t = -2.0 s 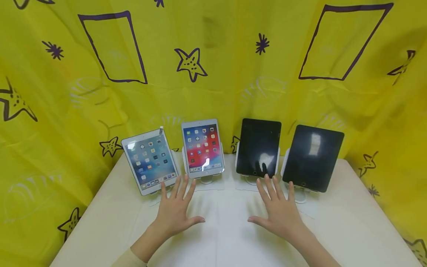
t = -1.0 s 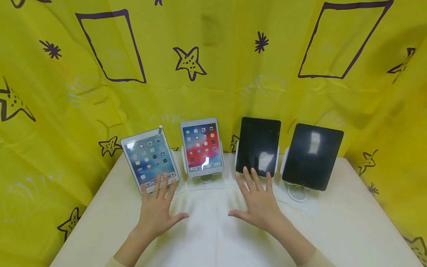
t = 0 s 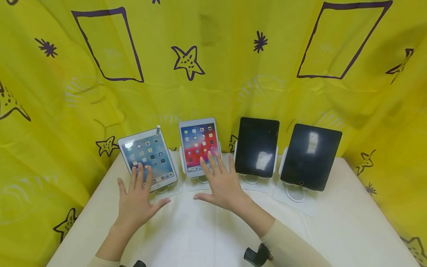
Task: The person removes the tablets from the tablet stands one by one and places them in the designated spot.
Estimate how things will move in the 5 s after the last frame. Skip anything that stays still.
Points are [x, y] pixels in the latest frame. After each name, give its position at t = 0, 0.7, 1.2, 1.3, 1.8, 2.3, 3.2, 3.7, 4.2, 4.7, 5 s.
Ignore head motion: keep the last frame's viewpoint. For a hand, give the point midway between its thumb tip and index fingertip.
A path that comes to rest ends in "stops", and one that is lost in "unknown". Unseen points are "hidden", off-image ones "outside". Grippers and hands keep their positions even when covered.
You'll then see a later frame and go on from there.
white tablet with blue screen: [147, 159] [147, 159] [147, 159] [147, 159] [147, 159] [147, 159] [145, 162] [150, 165] [159, 173] [168, 189] [173, 199]
left hand: [164, 184] [153, 177] [142, 174] [140, 173] [137, 170] [137, 171] [132, 173] [136, 175] [142, 180] [153, 192] [157, 201]
right hand: [200, 179] [184, 172] [178, 162] [177, 162] [172, 161] [168, 160] [169, 160] [176, 164] [183, 173] [192, 190] [196, 200]

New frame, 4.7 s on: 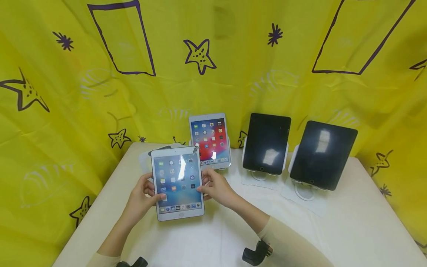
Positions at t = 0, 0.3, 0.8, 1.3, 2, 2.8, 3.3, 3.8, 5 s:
white tablet with blue screen: [177, 182] [182, 193] [185, 209] [184, 221] [177, 209] [171, 202] stops
left hand: [162, 185] [167, 193] [172, 206] [173, 217] [168, 208] [161, 208] [156, 209] [161, 203] [186, 167]
right hand: [201, 184] [205, 195] [209, 213] [209, 226] [200, 215] [194, 209] [194, 205] [199, 196] [221, 161]

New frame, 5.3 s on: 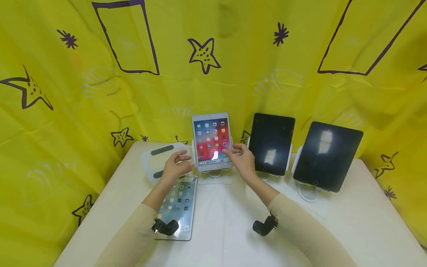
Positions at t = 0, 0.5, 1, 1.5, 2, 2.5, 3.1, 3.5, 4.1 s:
white tablet with red screen: [212, 142] [212, 142] [213, 141] [214, 142] [215, 143] [216, 152] [218, 170] [221, 182] [224, 203]
left hand: [193, 157] [195, 142] [203, 142] [203, 142] [202, 145] [204, 153] [206, 170] [209, 182] [210, 199]
right hand: [231, 148] [234, 137] [230, 136] [231, 138] [232, 140] [235, 150] [238, 168] [241, 180] [244, 198]

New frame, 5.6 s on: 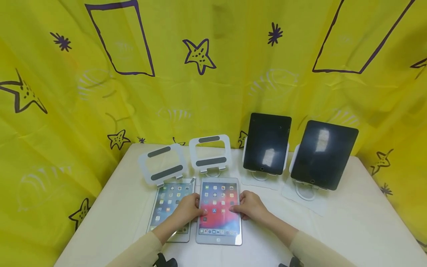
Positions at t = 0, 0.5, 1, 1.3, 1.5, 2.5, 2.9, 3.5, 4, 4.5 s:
white tablet with red screen: [220, 210] [220, 212] [231, 212] stops
left hand: [207, 208] [206, 205] [213, 193] [221, 188] [226, 183] [242, 161] [251, 153] [255, 142] [255, 143] [253, 145]
right hand: [237, 207] [235, 207] [244, 195] [250, 187] [254, 184] [279, 164] [284, 153] [285, 147] [286, 145] [287, 150]

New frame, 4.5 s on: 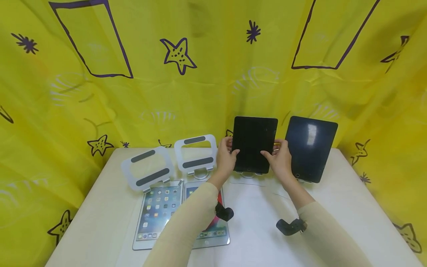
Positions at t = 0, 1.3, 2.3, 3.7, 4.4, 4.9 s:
black tablet: [254, 145] [256, 159] [253, 190] [254, 209] [252, 210] [259, 212]
left hand: [239, 144] [240, 158] [238, 190] [239, 206] [237, 205] [246, 197]
right hand: [272, 146] [277, 159] [275, 189] [274, 208] [272, 206] [276, 200]

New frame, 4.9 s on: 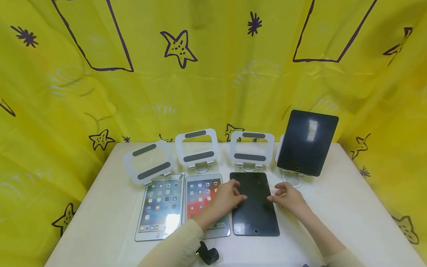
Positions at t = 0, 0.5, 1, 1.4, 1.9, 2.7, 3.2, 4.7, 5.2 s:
black tablet: [308, 143] [308, 143] [308, 143] [308, 143] [308, 143] [308, 144] [312, 145] [310, 163] [309, 180]
left hand: [246, 191] [255, 183] [265, 165] [274, 154] [282, 150] [293, 143] [292, 145] [292, 161] [293, 180]
right hand: [276, 194] [287, 186] [307, 175] [325, 165] [336, 151] [331, 144] [331, 148] [333, 162] [329, 178]

